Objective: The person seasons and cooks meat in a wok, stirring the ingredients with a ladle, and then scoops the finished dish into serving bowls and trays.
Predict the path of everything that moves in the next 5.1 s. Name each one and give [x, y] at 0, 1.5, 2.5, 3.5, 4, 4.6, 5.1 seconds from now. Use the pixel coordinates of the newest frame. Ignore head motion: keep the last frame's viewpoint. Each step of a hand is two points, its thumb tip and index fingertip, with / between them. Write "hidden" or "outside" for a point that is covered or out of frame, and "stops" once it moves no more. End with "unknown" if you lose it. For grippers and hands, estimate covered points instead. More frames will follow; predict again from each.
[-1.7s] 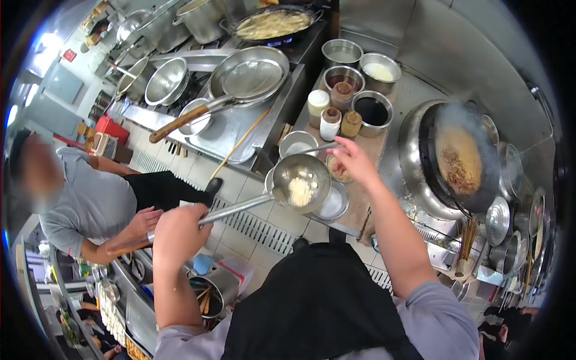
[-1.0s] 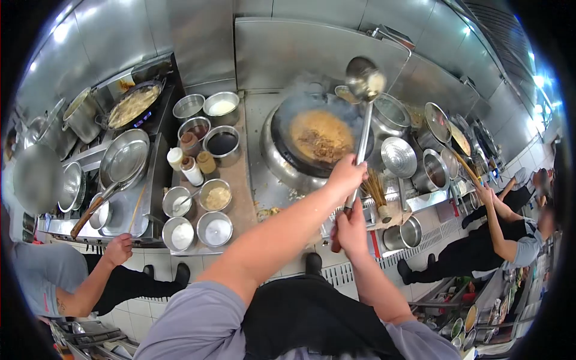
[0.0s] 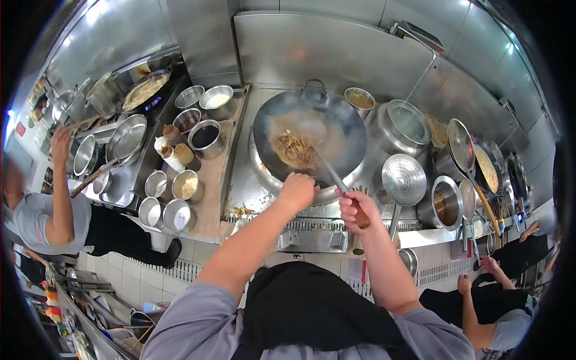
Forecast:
long steel ladle with wooden grip: [328, 166] [336, 196] [325, 162] [334, 195] [338, 148] [298, 150] [315, 196]
left hand: [319, 194]/[309, 194] [262, 229]/[261, 223] [315, 191]/[309, 186] [260, 239]/[258, 236] [244, 248]/[242, 247] [219, 241]/[218, 239] [235, 227]/[234, 226]
right hand: [348, 192]/[340, 191] [383, 268]/[381, 245] [348, 207]/[342, 197] [379, 261]/[377, 233] [338, 188]/[348, 171] [334, 205]/[333, 183] [351, 269]/[353, 244]

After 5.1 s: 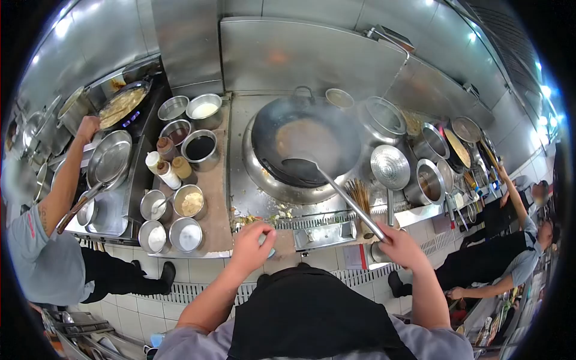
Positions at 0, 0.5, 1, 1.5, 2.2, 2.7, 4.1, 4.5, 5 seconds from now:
long steel ladle with wooden grip: [338, 189] [341, 144] [339, 134] [354, 132] [342, 154] [337, 155] [352, 152] [372, 151] [387, 139]
left hand: [273, 232]/[270, 231] [336, 179]/[331, 172] [331, 182]/[318, 188] [331, 187]/[328, 179] [332, 199]/[332, 190] [328, 203]/[328, 196] [321, 182]/[320, 172] [327, 143]/[337, 122] [500, 188]/[475, 153]
right hand: [384, 244]/[379, 224] [356, 181]/[354, 170] [367, 171]/[361, 156] [384, 179]/[378, 163] [372, 206]/[370, 190] [363, 197]/[361, 181] [374, 201]/[368, 190] [401, 213]/[392, 196] [408, 184]/[401, 172]

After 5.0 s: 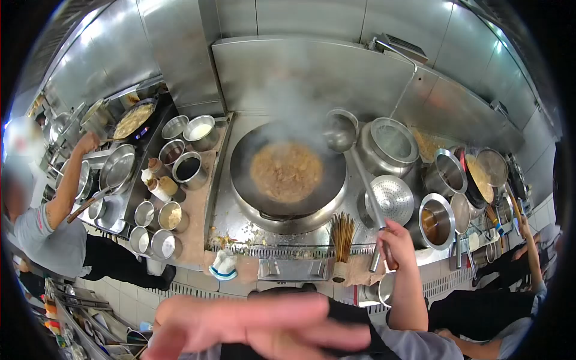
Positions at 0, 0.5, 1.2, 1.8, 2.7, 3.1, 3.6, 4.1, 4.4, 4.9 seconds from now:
long steel ladle with wooden grip: [363, 175] [406, 164] [411, 148] [363, 119] [187, 142] [186, 146] [189, 144] stops
blue and white folded cloth: [223, 265] [223, 265] [223, 265] [225, 263] [172, 259] [172, 261] [168, 256] [163, 260] stops
left hand: outside/[330, 272] [236, 327]/[275, 246] [252, 301]/[253, 289] [231, 270]/[218, 259] [166, 250]/[182, 248] [170, 252]/[180, 253] [165, 249]/[175, 249] [161, 253]/[172, 254] stops
right hand: [380, 234]/[378, 217] [404, 182]/[403, 182] [410, 176]/[413, 172] [379, 160]/[380, 150] [192, 166]/[197, 164] [194, 169]/[195, 165] [195, 172]/[201, 165] [191, 167]/[196, 163] stops

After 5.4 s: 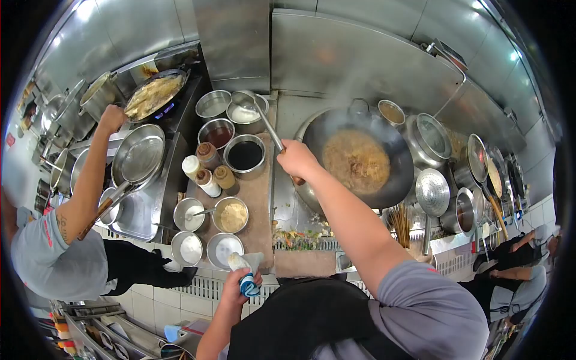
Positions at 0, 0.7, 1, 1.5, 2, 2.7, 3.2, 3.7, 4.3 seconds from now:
long steel ladle with wooden grip: [267, 126] [268, 119] [270, 120] [270, 115] [271, 117] [270, 124] [295, 124] [404, 183] [414, 180]
blue and white folded cloth: [247, 277] [247, 279] [245, 279] [245, 278] [245, 281] [244, 282] [263, 280] [356, 239] [371, 215]
left hand: [246, 270]/[256, 268] [246, 270]/[254, 268] [244, 270]/[251, 269] [245, 270]/[253, 266] [244, 272]/[252, 272] [244, 275]/[251, 272] [261, 266]/[270, 267] [349, 220]/[360, 231] [367, 203]/[372, 203]
right hand: [282, 159]/[283, 152] [285, 149]/[285, 146] [285, 137]/[286, 137] [288, 146]/[287, 143] [286, 152]/[287, 152] [287, 142]/[288, 143] [320, 144]/[312, 147] [422, 218]/[413, 211] [424, 228]/[417, 212]

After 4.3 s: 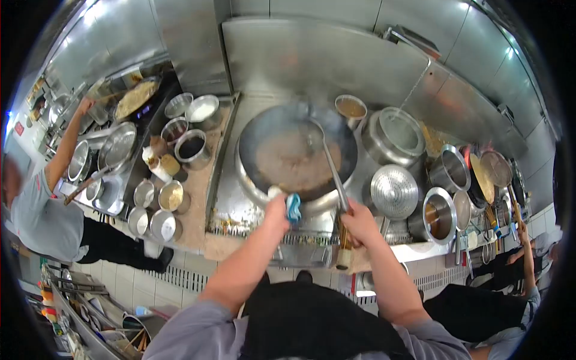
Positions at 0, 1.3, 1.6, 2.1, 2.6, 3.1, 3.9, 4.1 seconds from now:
long steel ladle with wooden grip: [331, 166] [329, 195] [311, 172] [311, 162] [320, 169] [342, 197] [330, 209] [320, 204]
large black wok: [298, 151] [294, 151] [295, 151] [295, 154] [294, 154] [295, 152] [292, 172] [293, 162]
blue and white folded cloth: [291, 205] [286, 203] [287, 201] [289, 206] [290, 206] [286, 200] [283, 226] [281, 222]
left hand: [286, 192]/[291, 193] [282, 190]/[285, 191] [282, 191]/[286, 192] [285, 194]/[289, 196] [284, 193]/[289, 194] [285, 188]/[288, 190] [279, 210]/[283, 213] [277, 208]/[282, 209]
right hand: [344, 222]/[340, 204] [352, 244]/[350, 222] [327, 222]/[326, 202] [330, 221]/[329, 199] [331, 221]/[331, 202] [389, 262]/[385, 234] [388, 269]/[380, 242] [366, 258]/[359, 235]

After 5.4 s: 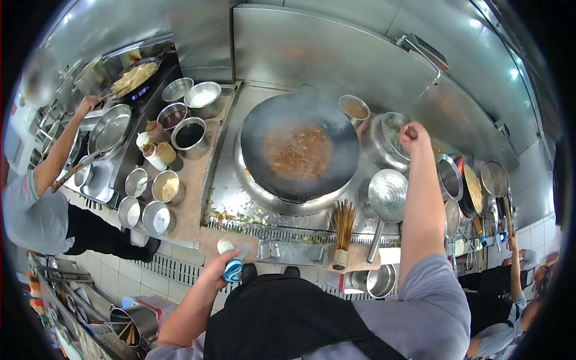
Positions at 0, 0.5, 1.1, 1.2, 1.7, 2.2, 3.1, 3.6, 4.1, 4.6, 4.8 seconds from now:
long steel ladle with wooden grip: [405, 135] [377, 72] [208, 94] [198, 101] [193, 104] [233, 106] [343, 179] [345, 198] [337, 212] [332, 188] [345, 218]
large black wok: [300, 147] [300, 147] [300, 147] [300, 147] [300, 147] [300, 147] [298, 154] [298, 153] [298, 153] [290, 172] [291, 170]
blue and white folded cloth: [232, 265] [233, 266] [200, 277] [195, 280] [186, 281] [199, 269] [294, 209] [290, 210] [294, 206] [279, 251] [286, 229]
left hand: [237, 248]/[240, 253] [237, 249]/[241, 251] [200, 262]/[205, 262] [194, 265]/[200, 264] [184, 267]/[191, 266] [202, 255]/[207, 255] [287, 192]/[292, 193] [287, 192]/[292, 193] [289, 193]/[294, 195] [275, 234]/[279, 236] [282, 214]/[286, 215]
right hand: [408, 123]/[410, 126] [384, 94]/[385, 93] [217, 115]/[220, 109] [207, 122]/[208, 120] [201, 115]/[204, 116] [269, 123]/[267, 130] [359, 233]/[359, 211] [359, 244]/[358, 217] [386, 279]/[381, 251] [369, 253]/[367, 229] [407, 286]/[397, 259]

